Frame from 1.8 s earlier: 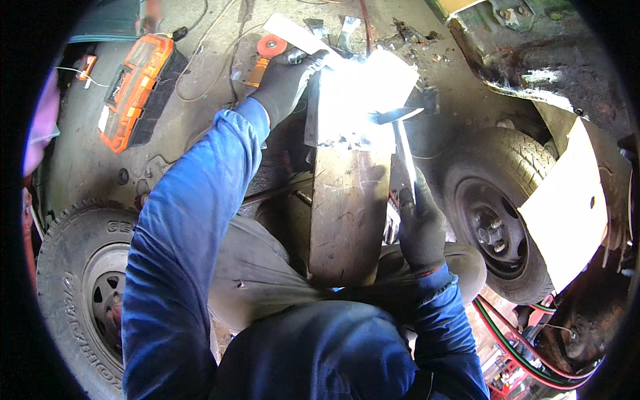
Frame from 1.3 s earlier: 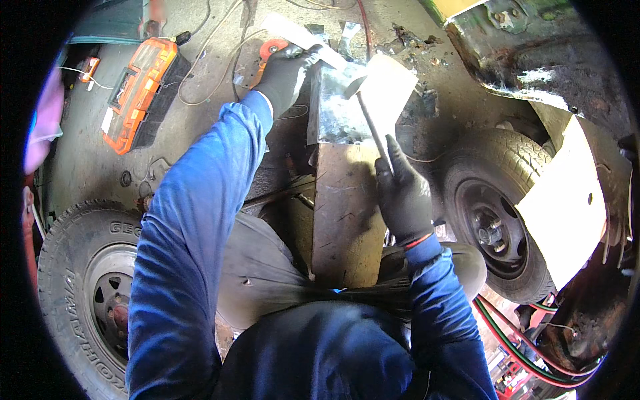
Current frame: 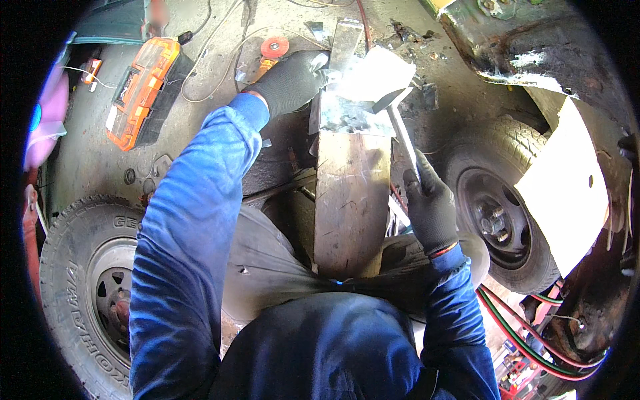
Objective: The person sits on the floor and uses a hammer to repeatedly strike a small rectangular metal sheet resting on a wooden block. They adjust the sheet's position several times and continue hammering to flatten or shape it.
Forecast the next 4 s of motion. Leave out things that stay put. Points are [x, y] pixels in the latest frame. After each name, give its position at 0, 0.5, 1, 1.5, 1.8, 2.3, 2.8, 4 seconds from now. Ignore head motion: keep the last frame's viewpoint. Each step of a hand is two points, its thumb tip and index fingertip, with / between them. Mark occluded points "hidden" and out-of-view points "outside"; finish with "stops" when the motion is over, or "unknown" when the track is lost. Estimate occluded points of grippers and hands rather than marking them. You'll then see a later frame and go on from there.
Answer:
metal-handled hammer: [403, 135] [406, 131] [435, 87] [432, 129] [433, 130] [506, 70] [466, 82] [542, 75]
flat steel bar: [343, 50] [347, 59] [351, 66] [348, 51] [350, 50] [359, 62] [354, 59] [362, 62]
left hand: [338, 77]/[331, 73] [337, 78]/[335, 75] [336, 86]/[341, 74] stops
right hand: [411, 174]/[416, 154] [417, 172]/[424, 149] [456, 142]/[467, 100] [436, 180]/[440, 158] [438, 179]/[443, 156] [502, 155]/[512, 116] [472, 151]/[481, 113] [527, 156]/[538, 117]

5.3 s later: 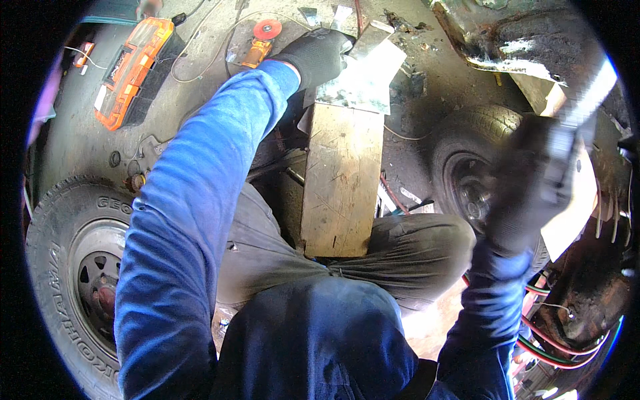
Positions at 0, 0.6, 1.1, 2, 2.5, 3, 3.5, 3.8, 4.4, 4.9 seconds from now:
metal-handled hammer: [590, 95] [600, 100] [497, 66] [595, 101] [535, 66] [473, 82] [589, 107] [478, 83] [459, 84] [429, 119]
flat steel bar: [367, 43] [367, 42] [364, 45] [377, 49] [368, 44] [369, 43] [385, 51] [369, 44] [390, 54] [331, 16]
left hand: [343, 60]/[341, 47] [344, 62]/[341, 49] [346, 65]/[342, 51] [350, 65]/[348, 52] [348, 66]/[347, 52] [354, 64]/[351, 54] [358, 66]/[355, 55] [355, 64]/[351, 56] [361, 64]/[355, 57] [336, 36]/[330, 35]
right hand: [514, 120]/[524, 97] [552, 132]/[564, 102] [494, 128]/[506, 96] [531, 132]/[546, 109] [521, 128]/[531, 100] [470, 135]/[483, 108] [524, 128]/[537, 105] [475, 136]/[492, 107] [480, 133]/[497, 106] [430, 153]/[439, 138]

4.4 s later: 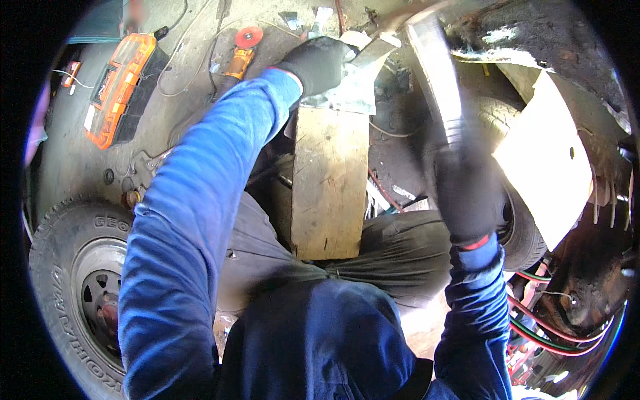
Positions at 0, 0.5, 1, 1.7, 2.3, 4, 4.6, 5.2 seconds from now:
metal-handled hammer: [440, 80] [415, 116] [378, 117] [388, 119] [387, 122] [586, 96] [618, 140] [458, 81]
flat steel bar: [371, 53] [309, 19] [289, 27] [279, 27] [282, 25] [352, 54] [346, 49] [342, 48]
rectangular metal sheet: [338, 81] [338, 81] [338, 81] [326, 78] [320, 76] stops
left hand: [343, 66]/[336, 59] [316, 39]/[310, 38] [302, 48]/[302, 46] [293, 39]/[295, 37] [296, 37]/[292, 38] [331, 74]/[326, 57] [328, 70]/[324, 59] [331, 68]/[324, 61]
right hand: [465, 128]/[482, 99] [418, 151]/[426, 134] [392, 157]/[397, 134] [396, 158]/[403, 135] [396, 164]/[404, 137] [477, 154]/[499, 112] [558, 159]/[584, 133] [461, 151]/[475, 117]

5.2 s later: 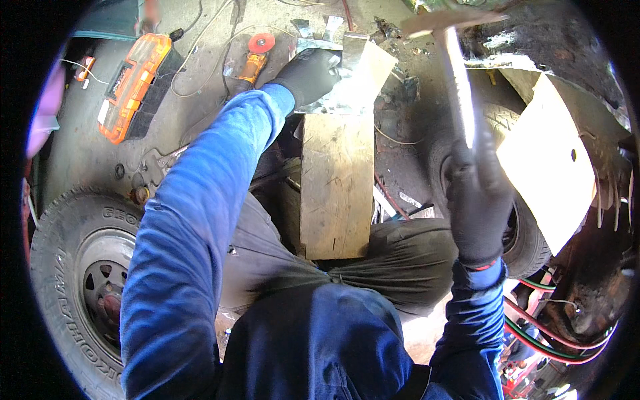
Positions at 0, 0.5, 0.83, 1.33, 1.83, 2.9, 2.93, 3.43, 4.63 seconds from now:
metal-handled hammer: [458, 85] [427, 95] [493, 75] [432, 82] [512, 61] [513, 65] [443, 82] [414, 123] [380, 130]
flat steel bar: [351, 55] [360, 59] [356, 53] [374, 58] [369, 53] [381, 61] [384, 58] [324, 20] [340, 51]
rectangular metal sheet: [331, 79] [331, 79] [331, 79] [331, 79] [331, 79] [331, 79] [331, 79] [331, 79] [316, 86]
left hand: [340, 75]/[334, 67] [345, 74]/[337, 62] [343, 73]/[339, 61] [356, 74]/[350, 69] [353, 74]/[350, 64] [363, 77]/[357, 68] [363, 77]/[358, 68] [326, 38]/[325, 33] [326, 75]/[325, 71]
right hand: [462, 152]/[475, 119] [441, 153]/[452, 119] [486, 149]/[499, 109] [437, 140]/[450, 100] [506, 132]/[524, 95] [477, 136]/[498, 104] [453, 141]/[469, 109] [412, 164]/[423, 142] [385, 170]/[392, 149]

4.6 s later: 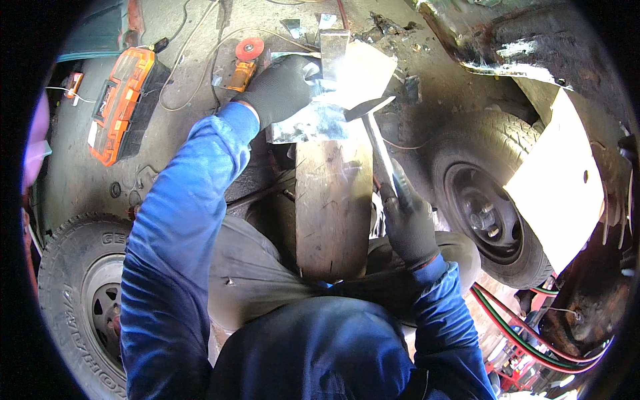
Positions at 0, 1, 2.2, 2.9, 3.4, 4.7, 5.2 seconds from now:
metal-handled hammer: [380, 145] [389, 141] [583, 134] [619, 145] [522, 124] [439, 122] [406, 155]
flat steel bar: [333, 57] [357, 68] [364, 71] [366, 72] [358, 68] [380, 83] [330, 34]
left hand: [319, 86]/[318, 80] [342, 89]/[336, 82] [347, 90]/[343, 79] [352, 95]/[342, 84] [351, 90]/[339, 75] [364, 100]/[362, 84] [338, 60]/[330, 52]
right hand: [386, 191]/[393, 165] [396, 187]/[407, 156] [540, 212]/[564, 164] [562, 203]/[588, 162] [501, 199]/[520, 153] [442, 176]/[459, 141] [405, 180]/[421, 165]

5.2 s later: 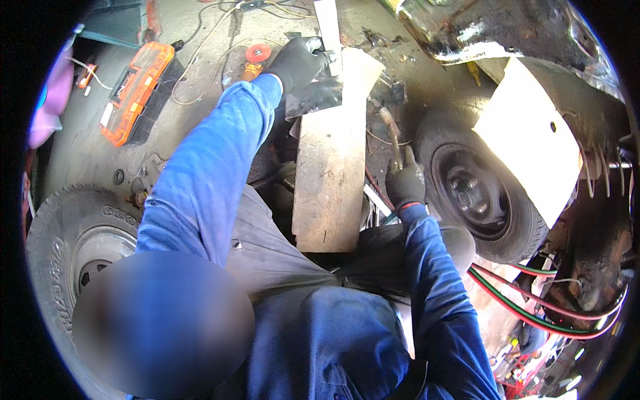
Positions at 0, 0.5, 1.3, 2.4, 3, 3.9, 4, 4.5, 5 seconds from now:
metal-handled hammer: [394, 142] [389, 152] [382, 169] [382, 169] [382, 169] [372, 164] [373, 163] [429, 152] [374, 143]
flat steel bar: [329, 35] [303, 35] [156, 44] hidden [241, 187] stops
rectangular metal sheet: [312, 88] [304, 82] [322, 94] [305, 118] [311, 107] [310, 115] [310, 112] [323, 104] [299, 106]
left hand: [335, 56]/[329, 52] [310, 49]/[313, 46] [148, 51]/[169, 29] [209, 182]/[211, 180] [298, 80]/[291, 66] [287, 92]/[282, 85] [290, 86]/[287, 78] [348, 106]/[346, 86] [318, 91]/[320, 99]
right hand: [394, 163]/[409, 152] [309, 93]/[307, 96] [372, 132]/[362, 111] [385, 173]/[384, 169] [386, 162]/[388, 163] [370, 194]/[374, 189] [376, 178]/[377, 178] [388, 107]/[381, 98] [355, 140]/[355, 141]

